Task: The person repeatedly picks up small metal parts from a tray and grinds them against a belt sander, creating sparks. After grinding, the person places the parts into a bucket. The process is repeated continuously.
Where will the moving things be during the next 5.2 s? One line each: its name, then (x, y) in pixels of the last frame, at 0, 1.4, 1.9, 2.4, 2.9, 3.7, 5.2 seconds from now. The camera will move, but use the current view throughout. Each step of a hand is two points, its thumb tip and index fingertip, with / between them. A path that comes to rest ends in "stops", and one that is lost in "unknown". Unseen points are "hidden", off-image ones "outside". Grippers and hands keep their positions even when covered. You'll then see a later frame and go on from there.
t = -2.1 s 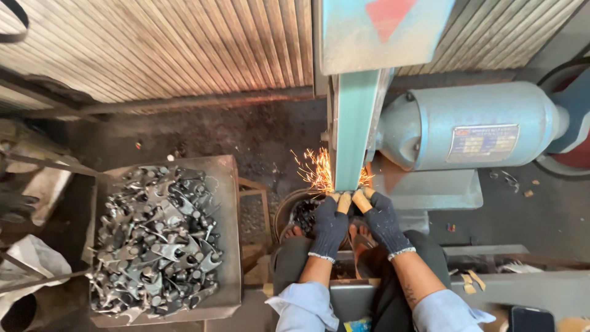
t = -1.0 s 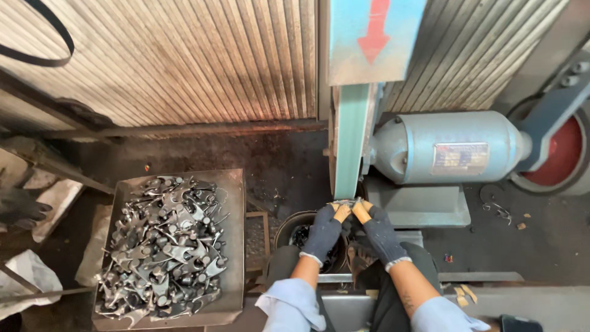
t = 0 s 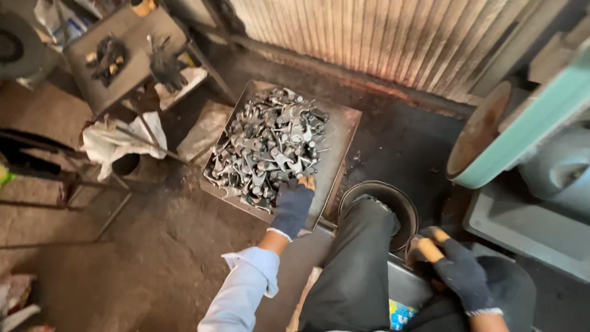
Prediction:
small forked metal part: (301, 179) (455, 199) (454, 202) (443, 230) (450, 192) (470, 223) hidden
left hand: (309, 189)/(312, 180) (452, 207)/(451, 212) (453, 205)/(447, 208) (447, 237)/(446, 225) (448, 195)/(445, 197) (399, 206)/(394, 193) (448, 194)/(447, 195)
right hand: (425, 245)/(432, 236) (466, 208)/(458, 206) (467, 204)/(459, 207) (461, 227)/(448, 236) (462, 195)/(452, 196) (458, 228)/(470, 218) (457, 199)/(448, 202)

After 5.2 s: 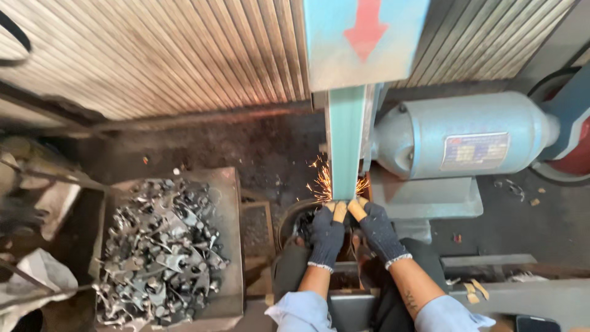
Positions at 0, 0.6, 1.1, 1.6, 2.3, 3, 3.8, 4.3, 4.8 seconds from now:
small forked metal part: (344, 201) (353, 227) (345, 197) (363, 198) hidden hidden hidden hidden hidden
small forked metal part: hidden hidden hidden hidden (231, 236) (351, 230) (363, 201) (354, 213) (353, 202)
left hand: (342, 203)/(343, 201) (358, 237)/(351, 224) (345, 203)/(342, 202) (365, 201)/(365, 197) (244, 245)/(240, 237) (352, 243)/(355, 243) (363, 206)/(364, 205) (351, 222)/(354, 222) (352, 204)/(350, 208)
right hand: (350, 204)/(348, 207) (367, 219)/(361, 225) (353, 201)/(351, 200) (370, 204)/(371, 202) (320, 278)/(324, 250) (361, 239)/(352, 231) (371, 205)/(367, 203) (364, 221)/(365, 211) (360, 203)/(355, 208)

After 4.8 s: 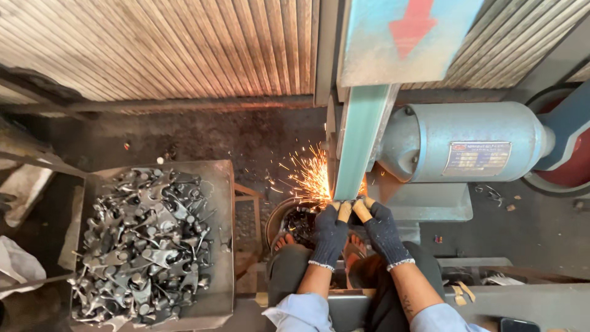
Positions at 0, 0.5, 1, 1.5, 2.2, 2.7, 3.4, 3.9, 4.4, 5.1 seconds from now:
small forked metal part: (226, 243) (220, 235) (213, 227) (347, 242) (354, 201) (353, 236) (349, 199) (365, 225) hidden hidden
small forked metal part: hidden hidden hidden hidden hidden hidden hidden hidden (242, 232) (349, 226)
left hand: (348, 203)/(345, 207) (340, 216)/(332, 208) (230, 226)/(220, 217) (343, 246)/(343, 247) (354, 202)/(351, 204) (353, 240)/(351, 231) (351, 202)/(347, 204) (281, 235)/(276, 226) (257, 243)/(243, 233) (346, 235)/(348, 235)
right hand: (357, 203)/(350, 207) (361, 221)/(375, 203) (320, 275)/(324, 252) (358, 246)/(349, 239) (362, 200)/(355, 209) (360, 229)/(354, 237) (359, 202)/(351, 203) (360, 232)/(362, 218) (320, 268)/(330, 254) (359, 236)/(359, 221)

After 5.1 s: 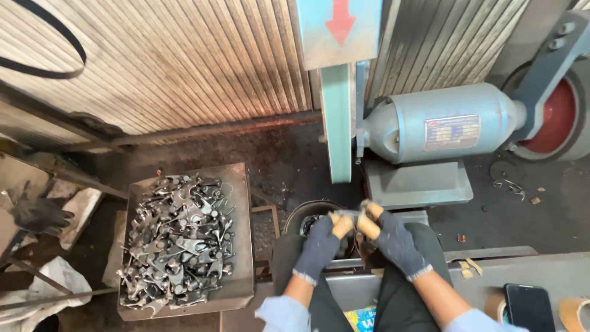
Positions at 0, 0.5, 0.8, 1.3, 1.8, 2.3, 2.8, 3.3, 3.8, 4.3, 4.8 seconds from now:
small forked metal part: (350, 213) (351, 193) (361, 189) (353, 199) (353, 192) (358, 220) hidden hidden hidden hidden hidden
small forked metal part: hidden hidden hidden hidden hidden hidden (218, 209) (328, 224) (355, 211) (349, 193) (357, 217)
left hand: (348, 221)/(351, 222) (351, 195)/(350, 199) (364, 192)/(366, 193) (352, 207)/(354, 209) (354, 193)/(351, 198) (276, 201)/(273, 194) (230, 216)/(232, 216) (336, 236)/(325, 219) (356, 221)/(358, 221) (350, 196)/(349, 198) (362, 222)/(349, 205)
right hand: (359, 220)/(360, 208) (356, 192)/(352, 198) (371, 191)/(366, 190) (361, 206)/(360, 201) (360, 192)/(357, 199) (364, 225)/(368, 204) (340, 269)/(342, 245) (330, 244)/(340, 214) (362, 214)/(353, 211) (354, 194)/(350, 195) (369, 206)/(365, 212)

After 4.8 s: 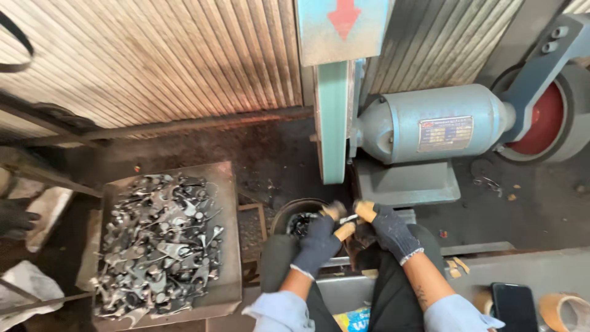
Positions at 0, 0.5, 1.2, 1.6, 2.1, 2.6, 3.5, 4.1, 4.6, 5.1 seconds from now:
small forked metal part: (348, 218) (333, 189) (337, 198) hidden hidden hidden hidden hidden hidden hidden
small forked metal part: (215, 233) (215, 233) (215, 233) (209, 223) (340, 226) (333, 189) (339, 215) (340, 191) (337, 203) hidden
small forked metal part: hidden hidden hidden hidden (216, 251) (216, 251) (216, 251) (216, 251) (216, 251) (230, 219)
left hand: (352, 223)/(340, 205) (334, 192)/(334, 191) (328, 206)/(322, 200) (216, 228)/(215, 223) (330, 230)/(320, 224) (332, 187)/(333, 188) (337, 223)/(337, 224) (341, 193)/(340, 195) (325, 211)/(319, 212) (231, 227)/(231, 222)
right hand: (359, 206)/(355, 212) (342, 190)/(338, 190) (355, 208)/(361, 197) (315, 265)/(313, 243) (351, 228)/(345, 235) (338, 189)/(333, 190) (352, 220)/(348, 223) (346, 194)/(342, 196) (357, 212)/(363, 203) (322, 269)/(318, 250)

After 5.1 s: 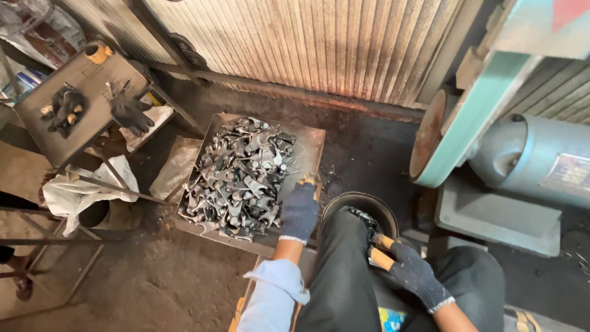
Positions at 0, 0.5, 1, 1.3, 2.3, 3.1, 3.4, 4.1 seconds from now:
small forked metal part: (309, 182) (352, 193) (418, 220) (415, 195) (432, 200) (418, 193) (435, 200) hidden
left hand: (307, 189)/(307, 185) (358, 208)/(354, 193) (415, 228)/(417, 230) (416, 197)/(414, 199) (435, 207)/(434, 207) (414, 197)/(409, 195) (438, 202)/(434, 206) (293, 205)/(294, 199)
right hand: (377, 261)/(378, 243) (380, 242)/(391, 219) (427, 227)/(418, 215) (422, 199)/(417, 200) (444, 205)/(434, 208) (425, 194)/(418, 200) (444, 205)/(435, 207) (380, 261)/(386, 244)

